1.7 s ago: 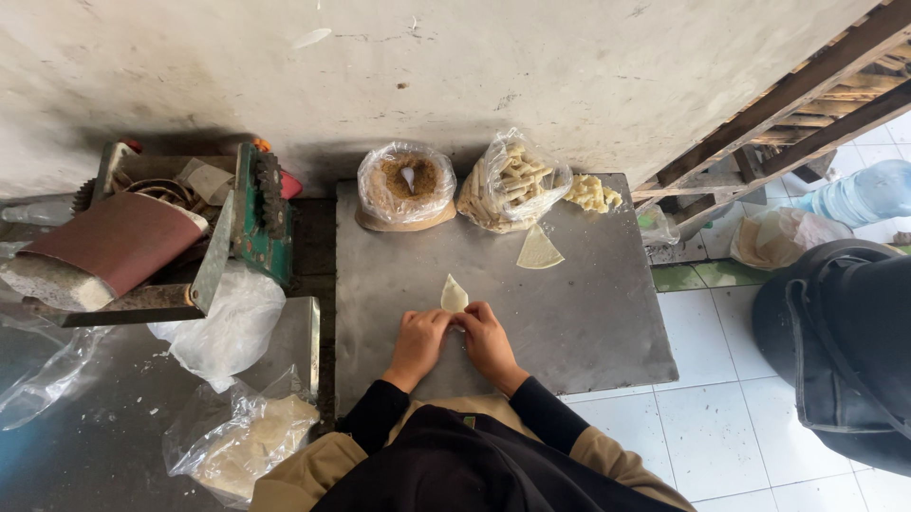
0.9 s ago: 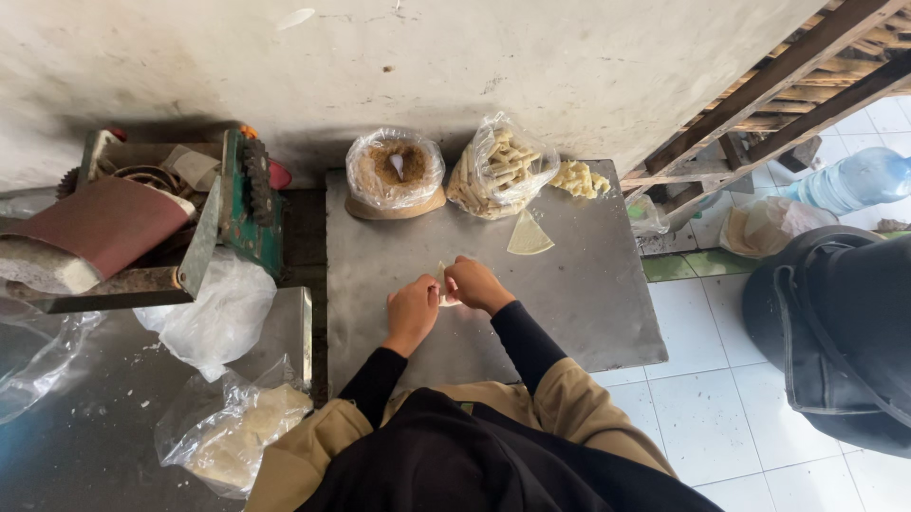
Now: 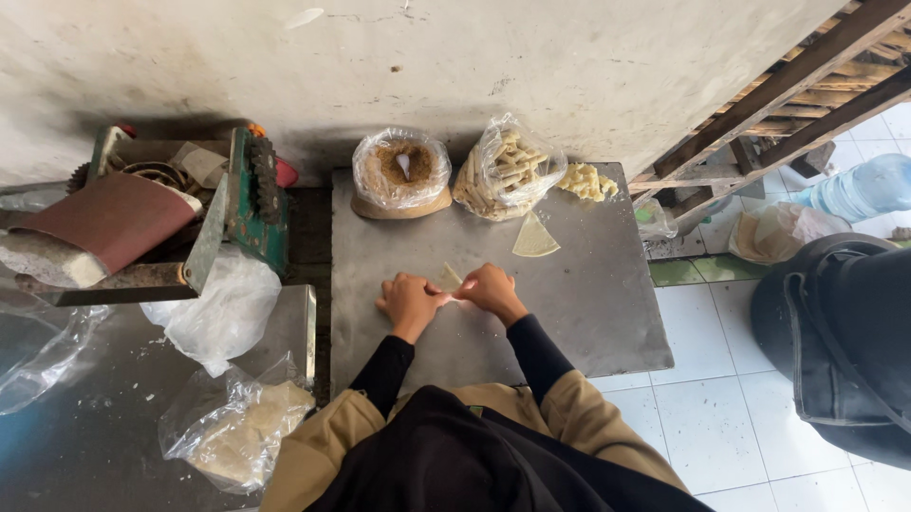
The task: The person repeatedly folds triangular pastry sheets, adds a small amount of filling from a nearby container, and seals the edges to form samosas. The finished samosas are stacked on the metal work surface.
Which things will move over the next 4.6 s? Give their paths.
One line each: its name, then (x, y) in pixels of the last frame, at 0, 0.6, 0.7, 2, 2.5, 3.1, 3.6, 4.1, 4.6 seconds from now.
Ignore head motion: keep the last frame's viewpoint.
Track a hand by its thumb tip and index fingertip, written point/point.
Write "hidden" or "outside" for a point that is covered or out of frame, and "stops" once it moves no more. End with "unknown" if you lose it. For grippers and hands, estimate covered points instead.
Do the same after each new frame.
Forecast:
triangular pastry sheet: (453, 289) (452, 287) (452, 288) (449, 276) (451, 249) (510, 177) hidden hidden hidden
triangular pastry sheet: (534, 239) (534, 239) (534, 239) (534, 239) (531, 223) (537, 224) (450, 267) (441, 283) (441, 283)
left hand: (446, 299)/(434, 295) (445, 297)/(437, 295) (443, 296)/(435, 294) (444, 270)/(428, 262) (449, 252)/(441, 249) (522, 197)/(509, 175) (430, 270)/(426, 268) (434, 289)/(422, 285) (430, 287)/(423, 286)
right hand: (456, 298)/(464, 294) (458, 292)/(464, 288) (457, 291)/(463, 287) (453, 264)/(463, 260) (516, 245)/(524, 236) (550, 229)/(551, 228) (448, 286)/(446, 284) (397, 164)/(401, 154) (391, 150)/(396, 144)

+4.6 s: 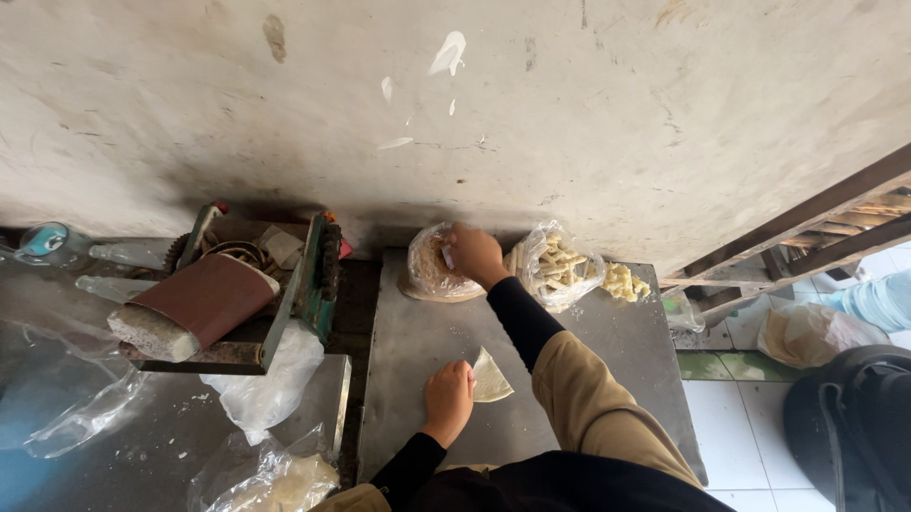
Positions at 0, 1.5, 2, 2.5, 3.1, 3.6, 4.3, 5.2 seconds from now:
small white plastic scoop: (447, 255) (449, 252) (451, 255) (454, 258) (468, 257) (466, 256) (463, 254) (488, 391)
left hand: (474, 379)/(467, 377) (474, 397)/(458, 389) (472, 389)/(462, 381) (473, 390)/(467, 388) (469, 388)/(464, 385) (468, 385)/(463, 379) (468, 388)/(464, 381) (471, 398)/(466, 388)
right hand: (449, 245)/(454, 239) (452, 250)/(441, 243) (455, 256)/(451, 259) (461, 256)/(460, 250) (476, 254)/(475, 253) (453, 256)/(451, 255) (470, 256)/(470, 249) (501, 392)/(494, 389)

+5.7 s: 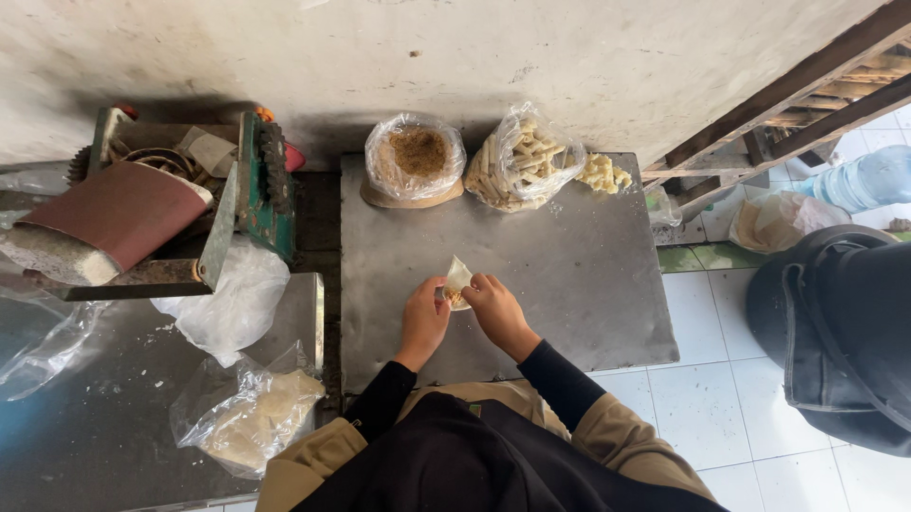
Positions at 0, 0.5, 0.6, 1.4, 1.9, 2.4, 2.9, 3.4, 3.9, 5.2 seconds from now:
left hand: (446, 302)/(443, 282) (451, 304)/(455, 282) (452, 302)/(453, 278) (457, 293)/(450, 286) (468, 301)/(466, 292) (467, 307)/(464, 295) (462, 298)/(459, 299) (459, 292)/(454, 289) (459, 287)/(447, 289) (460, 284)/(452, 284)
right hand: (478, 301)/(470, 296) (493, 296)/(481, 289) (492, 292)/(481, 288) (488, 295)/(497, 287) (486, 296)/(495, 287) (476, 297)/(477, 287) (471, 310)/(466, 294) (465, 294)/(470, 286) (466, 283)/(472, 279) (470, 277)/(473, 274)

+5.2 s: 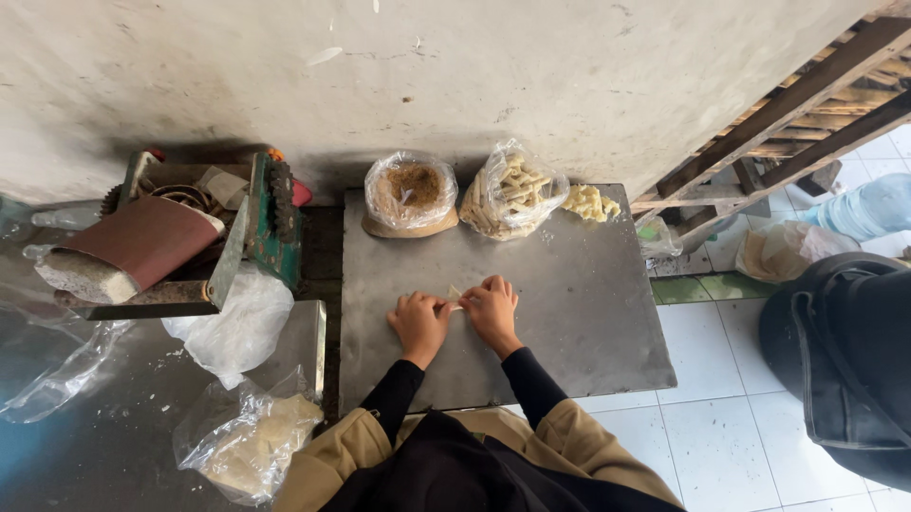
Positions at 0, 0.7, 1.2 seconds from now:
left hand: (451, 306)/(444, 306) (454, 308)/(448, 305) (436, 271)/(424, 262)
right hand: (462, 300)/(464, 296) (468, 301)/(470, 299) (454, 279)/(462, 273)

